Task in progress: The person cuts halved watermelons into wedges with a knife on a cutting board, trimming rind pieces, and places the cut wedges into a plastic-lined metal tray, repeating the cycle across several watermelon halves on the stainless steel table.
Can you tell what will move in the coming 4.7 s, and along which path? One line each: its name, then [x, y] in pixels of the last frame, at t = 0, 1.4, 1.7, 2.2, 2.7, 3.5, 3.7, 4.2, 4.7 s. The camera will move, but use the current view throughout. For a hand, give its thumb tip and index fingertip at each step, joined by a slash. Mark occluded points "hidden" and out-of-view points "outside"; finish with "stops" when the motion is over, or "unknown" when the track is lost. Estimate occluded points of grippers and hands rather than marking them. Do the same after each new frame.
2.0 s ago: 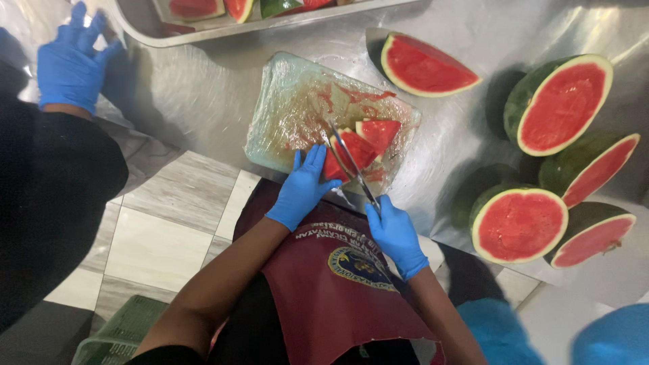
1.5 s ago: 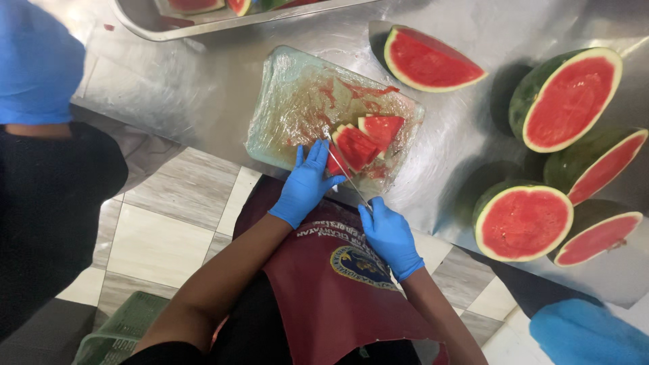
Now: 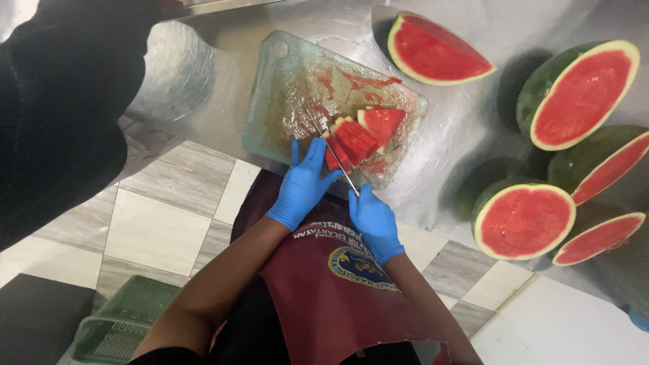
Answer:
steel kitchen knife: [343, 168] [433, 152] [438, 145] [447, 147] stops
triangular watermelon slices: [334, 155] [340, 147] [335, 145] [327, 151] [286, 129] [254, 17] outside outside outside
triangular watermelon slices: [355, 140] [355, 140] [355, 140] [359, 135] [356, 131] outside outside outside outside
left hand: [339, 174]/[319, 140] [334, 166]/[340, 119] [320, 151]/[332, 121] [321, 164]/[329, 137] [283, 142]/[284, 119] [224, 23]/[247, 1] outside outside [201, 21]/outside
right hand: [351, 193]/[363, 195] [414, 181]/[425, 180] [399, 169]/[415, 156] [341, 142]/[379, 113] [344, 140]/[377, 109] outside outside outside [393, 94]/[388, 83]

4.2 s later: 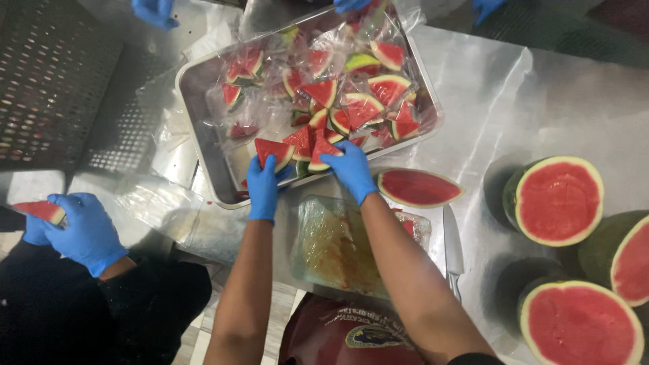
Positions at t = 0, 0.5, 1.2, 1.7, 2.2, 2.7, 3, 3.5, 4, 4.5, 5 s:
steel kitchen knife: [452, 255] [452, 255] [452, 255] [452, 255] [442, 262] [427, 263] [414, 289] [440, 294] [405, 286] [397, 288] [385, 260]
long watermelon wedge: [418, 188] [418, 188] [418, 188] [418, 188] [418, 188] [409, 189] [406, 191] [369, 245] [375, 255] [375, 252] [374, 246]
stacked watermelon slices: [407, 227] [391, 240] [377, 241] [303, 167] [275, 138] stops
left hand: [271, 151]/[272, 146] [264, 192]/[257, 176] [365, 238]/[358, 230] [285, 171]/[282, 158] [347, 157]/[347, 132] [386, 188]/[417, 169] [385, 197]/[411, 171] [350, 258]/[354, 220] [352, 270]/[359, 234] [356, 273]/[359, 233] [358, 271]/[358, 230]
right hand: [321, 156]/[330, 145] [404, 217]/[400, 210] [366, 261]/[391, 226] [373, 269]/[384, 239] [428, 307]/[447, 297] [412, 299]/[425, 291] [406, 327]/[417, 318] [428, 341]/[437, 324] [415, 329]/[420, 318] [408, 330]/[414, 322] [396, 299]/[403, 289]

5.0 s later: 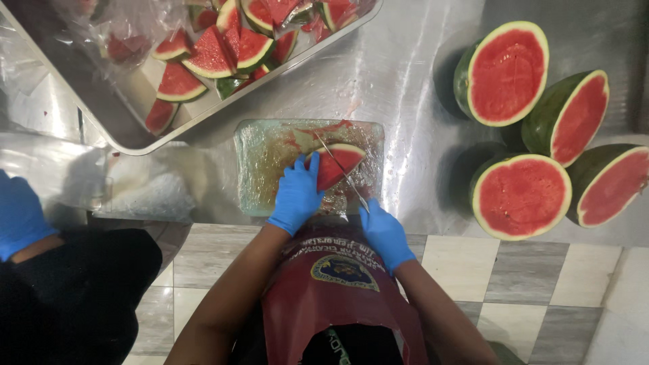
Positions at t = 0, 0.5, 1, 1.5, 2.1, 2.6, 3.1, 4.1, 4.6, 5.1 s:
steel kitchen knife: [346, 176] [339, 164] [394, 171] [366, 176] [367, 171] [359, 159] [363, 172] [423, 189] [412, 193] [406, 205]
long watermelon wedge: [333, 165] [312, 178] [316, 191] [316, 191] [316, 191] [316, 191] [316, 191] [316, 191] [316, 191] [317, 186]
watermelon wedge end piece: hidden [355, 150] [355, 149] [349, 143] [354, 144] [357, 145] [355, 135] [363, 89] [266, 34] [254, 35]
left hand: [322, 193]/[313, 152] [323, 196]/[283, 160] [347, 161]/[359, 126] [345, 152]/[338, 134] [350, 154]/[343, 136] [350, 159]/[344, 141] [348, 149]/[345, 135] [363, 83]/[354, 69] [247, 1]/outside [317, 208]/[304, 161]
right hand: [363, 209]/[367, 199] [356, 193]/[357, 184] [391, 209]/[395, 198] [367, 209]/[374, 194] [372, 208]/[377, 193] [363, 191]/[369, 190] [369, 206]/[376, 206] [420, 203]/[418, 207] [414, 219]/[413, 221] [410, 238]/[407, 233]

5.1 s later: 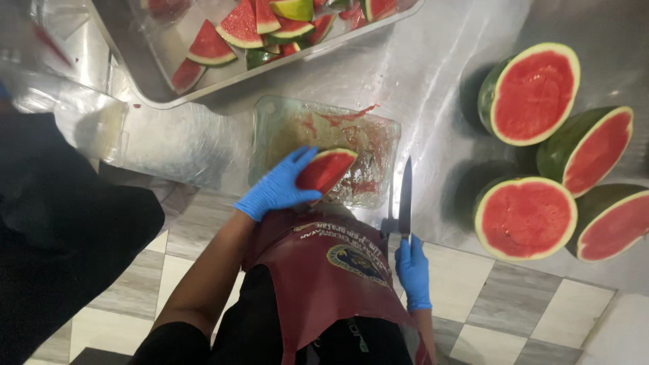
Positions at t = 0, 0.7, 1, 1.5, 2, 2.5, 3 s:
steel kitchen knife: [406, 209] [400, 204] [398, 208] [354, 180] [349, 185] [341, 167] [399, 188]
left hand: [318, 195]/[314, 147] [314, 190]/[312, 145] [326, 183]/[310, 135] [313, 191]/[312, 152] [315, 189]/[314, 154] [327, 196]/[321, 160] [330, 187]/[321, 141]
right hand: [404, 242]/[401, 237] [397, 243]/[399, 232] [397, 244]/[399, 232] [365, 217]/[373, 213] [363, 222]/[370, 219] [350, 202]/[358, 199] [395, 217]/[395, 217]

